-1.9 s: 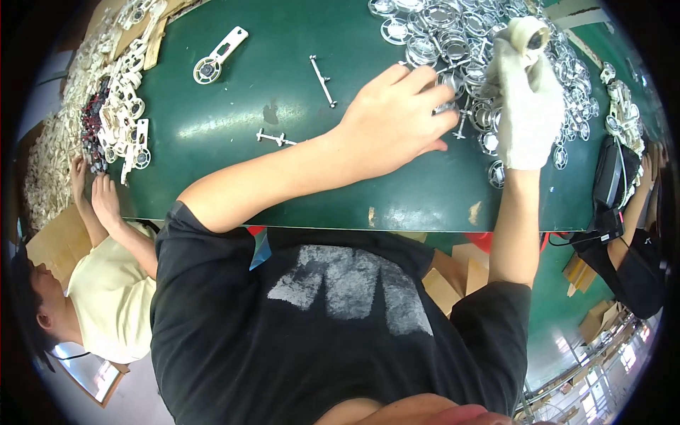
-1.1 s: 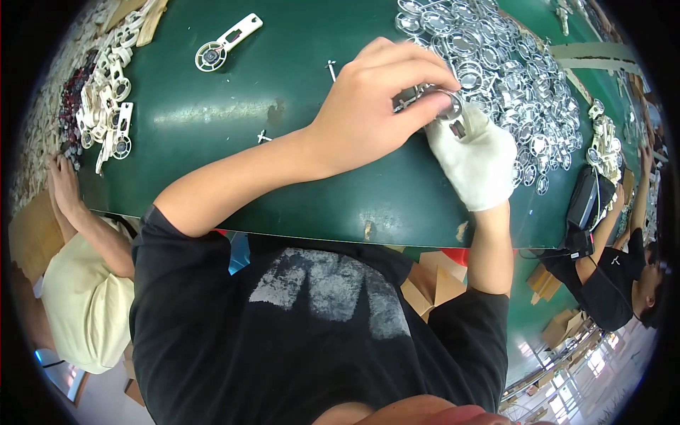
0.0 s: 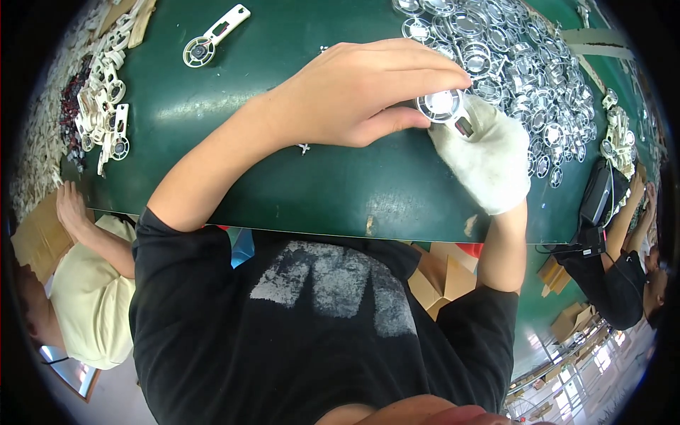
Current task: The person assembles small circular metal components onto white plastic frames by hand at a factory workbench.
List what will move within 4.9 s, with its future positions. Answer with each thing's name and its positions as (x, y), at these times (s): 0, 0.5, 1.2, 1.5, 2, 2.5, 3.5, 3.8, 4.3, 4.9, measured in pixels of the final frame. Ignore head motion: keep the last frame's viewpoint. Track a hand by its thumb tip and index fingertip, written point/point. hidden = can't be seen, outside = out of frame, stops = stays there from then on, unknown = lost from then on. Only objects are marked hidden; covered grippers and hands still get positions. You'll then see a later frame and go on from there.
white plastic fan frame: (456, 119) (456, 121) (419, 60) hidden hidden hidden hidden hidden hidden hidden
round chrome cap: (440, 102) (460, 119) (408, 26) hidden hidden hidden hidden hidden hidden hidden
white plastic fan frame: (215, 36) (215, 36) (215, 36) (215, 36) (420, 91) (523, 65) (470, 63) (469, 64) (471, 72) (414, 76)
round chrome cap: hidden hidden hidden hidden hidden hidden (385, 35) (379, 24) (386, 36) (350, 20)
left hand: (418, 122)/(465, 83) (438, 142)/(499, 92) (411, 2)/(400, 17) outside (397, 85)/(450, 33) (428, 18)/outside (393, 34)/(401, 22) (381, 25)/(392, 16) (385, 41)/(394, 22) (354, 15)/(365, 3)
right hand: (433, 118)/(433, 109) (432, 132)/(427, 127) (441, 119)/(444, 84) (433, 110)/(435, 79) (422, 105)/(443, 58) (493, 73)/(511, 59) (455, 81)/(470, 60) (458, 86)/(470, 64) (449, 88)/(470, 59) (412, 91)/(423, 51)

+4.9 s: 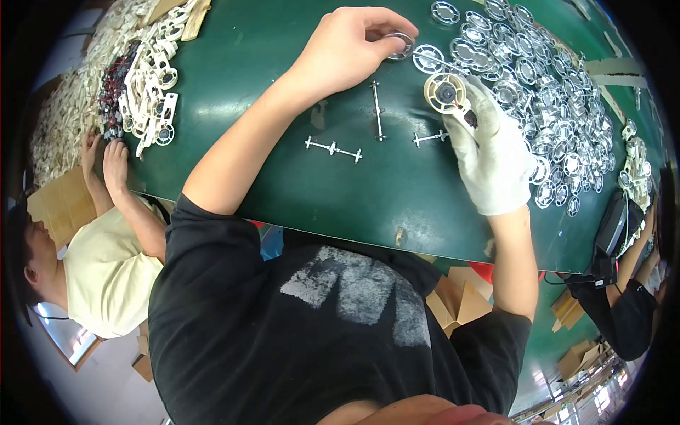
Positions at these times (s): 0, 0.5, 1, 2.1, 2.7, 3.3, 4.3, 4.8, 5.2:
white plastic fan frame: (455, 104) (463, 105) (475, 116) (479, 129) hidden hidden hidden hidden hidden
round chrome cap: (397, 46) (418, 45) (464, 100) hidden hidden hidden hidden hidden hidden
white plastic fan frame: hidden hidden hidden hidden hidden hidden (201, 12) (181, 22) (582, 81)
bunch of white plastic fan frames: (150, 93) (150, 93) (150, 93) (150, 93) (150, 93) (177, 87) (221, 74) stops
left hand: (402, 41)/(411, 31) (419, 43)/(430, 37) (465, 118)/(484, 86) (488, 150)/(503, 132) outside (192, 71)/(179, 59) (202, 24)/(194, 19) (197, 32)/(184, 23) (468, 127)/(494, 102)
right hand: (450, 117)/(462, 80) (459, 115)/(472, 80) (465, 128)/(482, 97) (472, 141)/(470, 125) (483, 132)/(481, 112) (457, 142)/(451, 126) (456, 143)/(453, 128) (460, 136)/(449, 119) (559, 80)/(536, 61)

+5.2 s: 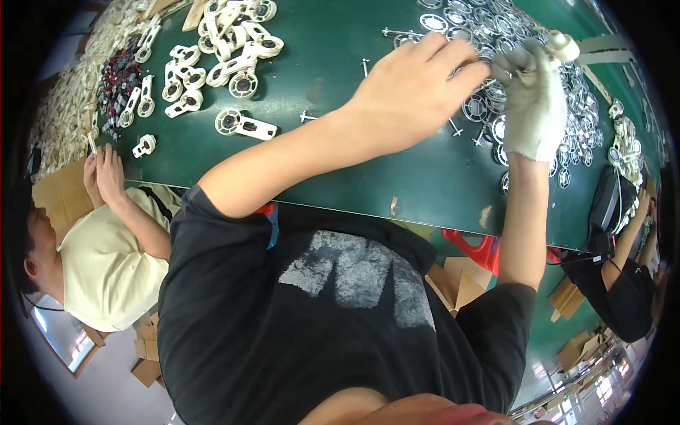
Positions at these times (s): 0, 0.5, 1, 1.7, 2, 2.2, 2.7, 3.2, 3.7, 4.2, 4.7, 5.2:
white plastic fan frame: (557, 51) (510, 55) (504, 57) (446, 132) (455, 126) (461, 123) (455, 111) (457, 94) (455, 99) (463, 117) (447, 103) hidden
round chrome cap: hidden (442, 94) (442, 102) (424, 104) (433, 94) (444, 92) (442, 95) (437, 77) (438, 82) (449, 115) hidden hidden
left hand: (455, 101)/(477, 75) (429, 73)/(425, 63) (437, 117)/(452, 95) (417, 106)/(470, 44) (430, 94)/(465, 72) (452, 117)/(467, 78) (447, 131)/(461, 76) (418, 84)/(448, 74) (428, 87)/(454, 74) (431, 118)/(472, 82) (447, 114)/(464, 95) outside
right hand: (535, 51)/(514, 38) (509, 60)/(495, 88) (505, 67)/(482, 72) (444, 112)/(433, 142) (454, 96)/(429, 132) (465, 94)/(447, 135) (438, 110)/(438, 88) (443, 107)/(458, 80) (441, 110)/(457, 83) (443, 124)/(438, 112) (429, 120)/(442, 106) (449, 101)/(450, 75)

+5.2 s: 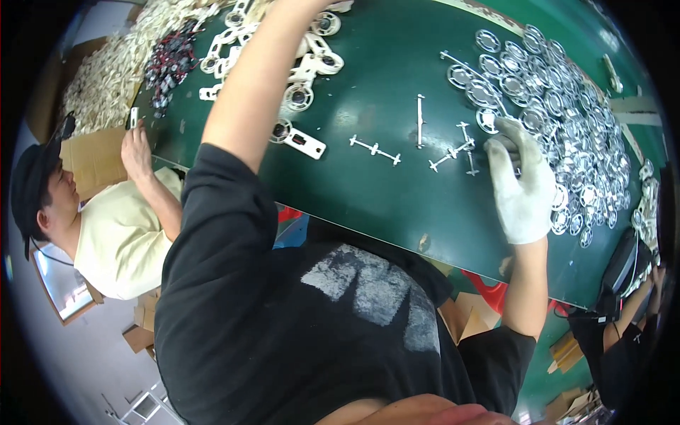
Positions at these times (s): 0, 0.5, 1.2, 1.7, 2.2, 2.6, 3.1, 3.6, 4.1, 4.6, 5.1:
white plastic fan frame: hidden hidden hidden (566, 121) (540, 124) (488, 162) (484, 162) (472, 172) (490, 146) hidden hidden
round chrome cap: (488, 41) (488, 41) (488, 41) (488, 42) (489, 43) (481, 144) (476, 146) (469, 170) hidden hidden hidden
white plastic fan frame: hidden hidden (368, 42) (368, 42) (368, 42) (368, 42) (368, 42) (368, 42) (368, 42) (438, 79) (516, 143)
left hand: outside (336, 8)/outside outside (502, 57)/(523, 56) (483, 60)/(498, 32) (489, 183)/(484, 121) (469, 173)/(492, 132) (469, 188)/(501, 155) (495, 137)/(502, 127) (397, 35)/(373, 14) (481, 117)/(525, 111)
right hand: (494, 148)/(499, 121) (492, 147)/(495, 122) (492, 146)/(490, 124) (555, 126)/(543, 111) (523, 131)/(518, 138) (467, 178)/(469, 165) (474, 188)/(467, 173) (476, 169)/(459, 172) (469, 157)/(484, 138) (492, 152)/(494, 125) (498, 134)/(535, 102)

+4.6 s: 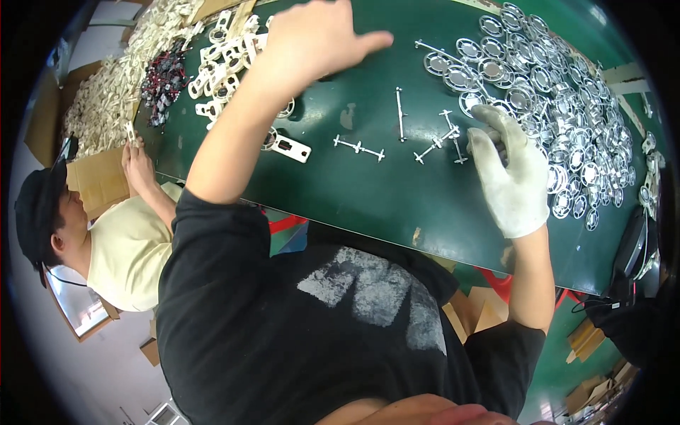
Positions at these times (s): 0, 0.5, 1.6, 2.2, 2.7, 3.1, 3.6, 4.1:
white plastic fan frame: (408, 69) (496, 123) (517, 89) (495, 102) (479, 120) (477, 144) (489, 124) hidden
round chrome cap: hidden hidden (456, 41) (476, 60) (466, 101) (466, 146) hidden hidden
chrome sprue with round caps: (448, 68) hidden (444, 65) (411, 59) stops
left hand: (370, 32)/(345, 15) (459, 102)/(503, 88) (458, 49)/(463, 35) (485, 50)/(504, 58) (457, 123)/(476, 78) (453, 154)/(491, 112) (486, 107)/(492, 100) (291, 28)/(313, 13)
right hand: (478, 138)/(478, 110) (482, 118)/(516, 79) (500, 109)/(515, 92) (486, 123)/(497, 103) (470, 137)/(486, 111) (464, 147)/(457, 153) (472, 136)/(479, 113) (481, 129)/(484, 103)

